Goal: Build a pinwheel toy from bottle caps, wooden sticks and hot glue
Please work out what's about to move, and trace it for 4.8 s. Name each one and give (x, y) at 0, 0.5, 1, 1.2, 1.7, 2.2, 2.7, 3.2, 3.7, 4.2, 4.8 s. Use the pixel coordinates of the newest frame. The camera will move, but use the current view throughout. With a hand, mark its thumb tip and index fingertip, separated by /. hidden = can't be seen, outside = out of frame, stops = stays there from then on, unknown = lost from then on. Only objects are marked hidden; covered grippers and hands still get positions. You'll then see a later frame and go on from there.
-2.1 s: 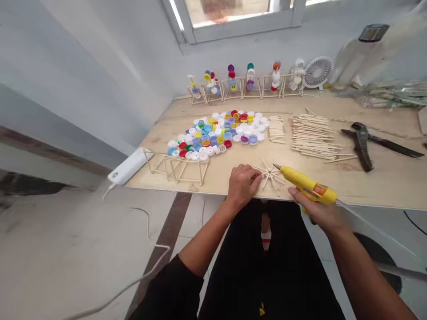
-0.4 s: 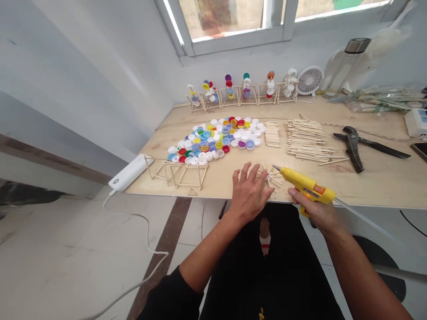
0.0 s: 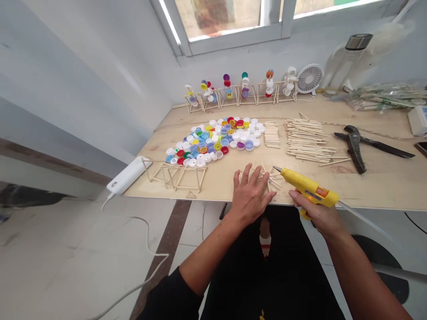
yellow hot glue gun: (309, 188) (309, 188) (312, 187) (312, 186) (312, 187) (310, 187) (308, 185) (308, 185) (301, 182) (290, 179) (286, 180)
spoked wheel of wooden sticks on a white cap: (270, 179) (270, 179) (270, 179) (270, 179) (270, 179) (270, 179) (252, 172) (248, 170) stops
left hand: (273, 194)/(269, 177) (273, 195)/(269, 176) (252, 188)/(259, 172) (250, 185)/(253, 179) (256, 183)/(257, 184) (249, 179)/(251, 177) (247, 176)/(251, 174) (251, 180)/(250, 179) (247, 177)/(251, 175) stops
right hand: (289, 192)/(298, 204) (290, 191)/(300, 203) (292, 191)/(298, 200) (291, 191)/(298, 201) (292, 191)/(298, 201) (291, 191)/(296, 198) (287, 191)/(296, 199) (287, 191)/(295, 199) (284, 190)/(291, 189) (278, 189)/(290, 192) (276, 189)/(292, 194)

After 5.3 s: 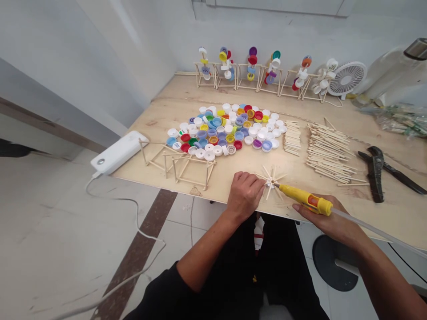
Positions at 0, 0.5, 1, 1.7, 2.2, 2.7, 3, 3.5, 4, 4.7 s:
yellow hot glue gun: (307, 199) (305, 199) (301, 196) (301, 192) (306, 193) (308, 197) (308, 199) (304, 198) (300, 193) (304, 193)
right hand: (295, 207)/(310, 214) (293, 207)/(309, 214) (290, 203)/(304, 211) (290, 197)/(301, 205) (295, 198)/(301, 203) (297, 201)/(308, 211) (296, 203)/(308, 213) (292, 204)/(304, 213) (290, 198)/(297, 203) (293, 198)/(301, 204)

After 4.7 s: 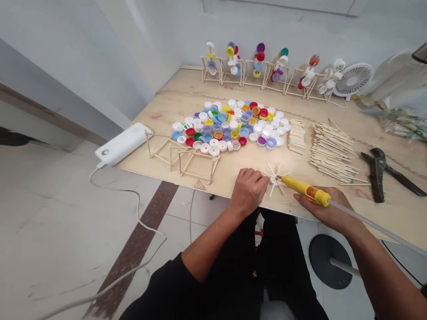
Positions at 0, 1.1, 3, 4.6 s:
yellow hot glue gun: (307, 190) (304, 191) hidden outside

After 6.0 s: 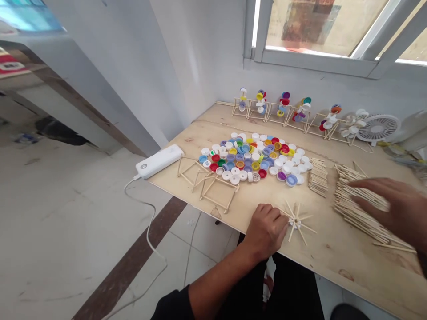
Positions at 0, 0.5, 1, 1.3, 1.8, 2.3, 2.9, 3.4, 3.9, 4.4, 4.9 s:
spoked wheel of wooden sticks on a white cap: (295, 222) (294, 223) (294, 222) (294, 222) (295, 222) (295, 222) (295, 222) (298, 222) (315, 240) (320, 258) (313, 289)
translucent white bottle cap: (256, 177) (256, 177) (302, 196) (306, 222) (299, 222) (296, 221) (296, 221) (299, 221) (318, 234) (322, 251) (324, 298)
left hand: (286, 225)/(286, 225) (285, 226)/(284, 227) (286, 225)/(285, 225) (288, 225)/(286, 225) (287, 224)/(286, 225) (287, 225)/(287, 224) (287, 224)/(287, 225) (287, 225)/(288, 224) (305, 249)/(305, 230) (319, 273)/(317, 249) (307, 294)/(301, 259)
right hand: (334, 195)/(329, 185) (258, 181)/(254, 175) (300, 202)/(298, 192) (306, 228)/(304, 219) (297, 225)/(299, 219) (295, 225)/(298, 219) (296, 223)/(297, 220) (299, 224)/(300, 218) (325, 244)/(315, 233) (332, 270)/(321, 250) outside/(331, 304)

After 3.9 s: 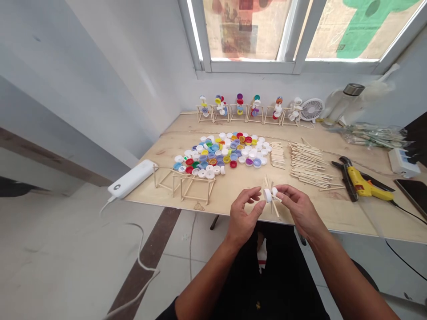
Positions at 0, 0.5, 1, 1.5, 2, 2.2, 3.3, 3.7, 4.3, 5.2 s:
spoked wheel of wooden sticks on a white cap: (270, 195) (272, 204) (263, 220) (259, 222) (260, 221) (259, 217) (247, 200) (235, 194) (243, 201) (255, 213)
translucent white bottle cap: (274, 192) (277, 201) (272, 224) (268, 226) (266, 224) (265, 219) (252, 197) (237, 192) (243, 199) (259, 215)
left hand: (263, 202)/(262, 191) (270, 212)/(269, 199) (261, 226)/(260, 209) (257, 226)/(256, 214) (258, 224)/(257, 213) (257, 221)/(256, 208) (245, 208)/(239, 194) (233, 200)/(230, 188) (239, 207)/(242, 194) (251, 217)/(254, 206)
right hand: (276, 194)/(273, 192) (279, 208)/(275, 200) (270, 227)/(270, 221) (263, 228)/(264, 223) (264, 227)/(265, 222) (264, 222)/(265, 218) (260, 213)/(247, 209) (272, 240)/(276, 262) unknown

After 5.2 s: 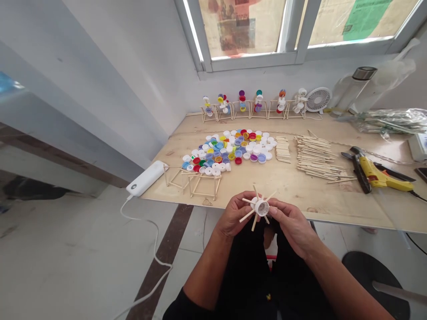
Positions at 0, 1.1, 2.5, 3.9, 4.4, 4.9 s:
spoked wheel of wooden sticks on a white cap: (259, 206) (274, 195) (264, 187) (258, 190) stops
translucent white bottle cap: (262, 208) (274, 194) (264, 186) (258, 188) stops
left hand: (254, 209)/(258, 200) (252, 194)/(259, 188) (264, 185)/(263, 186) (249, 194)/(250, 192) stops
right hand: (268, 208)/(260, 210) (278, 200)/(277, 198) (280, 187)/(276, 186) (286, 189)/(281, 190) stops

